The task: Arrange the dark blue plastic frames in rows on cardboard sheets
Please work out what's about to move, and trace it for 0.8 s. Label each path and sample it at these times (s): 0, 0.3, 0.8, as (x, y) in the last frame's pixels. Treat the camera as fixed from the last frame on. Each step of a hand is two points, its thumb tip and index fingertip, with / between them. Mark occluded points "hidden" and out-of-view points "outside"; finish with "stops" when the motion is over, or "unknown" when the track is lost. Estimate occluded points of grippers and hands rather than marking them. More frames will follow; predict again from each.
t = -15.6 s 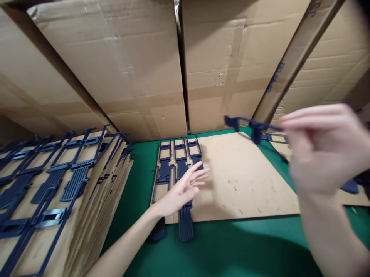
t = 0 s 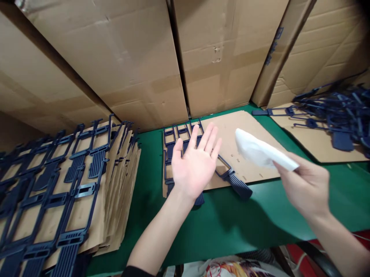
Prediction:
white paper tissue: (262, 152) (222, 179) (212, 176)
left hand: (187, 136)/(199, 122) (206, 143)/(223, 127) (198, 164)/(200, 152)
right hand: (276, 163)/(269, 148) (235, 194)/(212, 184) (227, 186)/(205, 180)

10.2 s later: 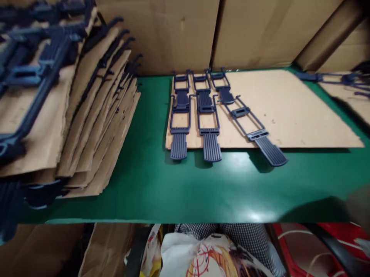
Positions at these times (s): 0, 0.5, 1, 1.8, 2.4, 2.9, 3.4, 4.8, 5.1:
dark blue plastic frame with ribbed paddle: (251, 129) (251, 129) (248, 126) (247, 122) (245, 119) stops
dark blue plastic frame with ribbed paddle: (328, 78) (328, 78) (328, 78) (328, 78) (320, 81) (350, 62) (299, 77) (269, 91) (265, 97)

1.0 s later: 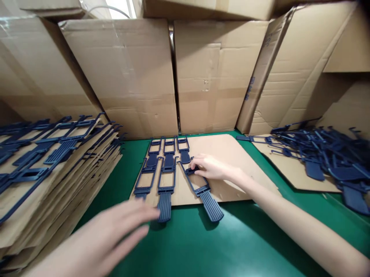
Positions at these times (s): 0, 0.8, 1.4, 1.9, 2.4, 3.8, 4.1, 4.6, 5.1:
dark blue plastic frame with ribbed paddle: (198, 185) (194, 183) (191, 181) stops
dark blue plastic frame with ribbed paddle: (257, 139) (257, 139) (255, 142) (263, 133) (223, 149) (216, 154) (214, 158) (198, 150) (197, 148)
right hand: (195, 171)/(192, 170) (258, 135)/(259, 135) (255, 145)/(257, 140) (266, 131)/(265, 131) (225, 143)/(222, 144) (220, 146)/(225, 153) (215, 155)/(220, 159) (203, 168)/(200, 158) (201, 166)/(199, 156)

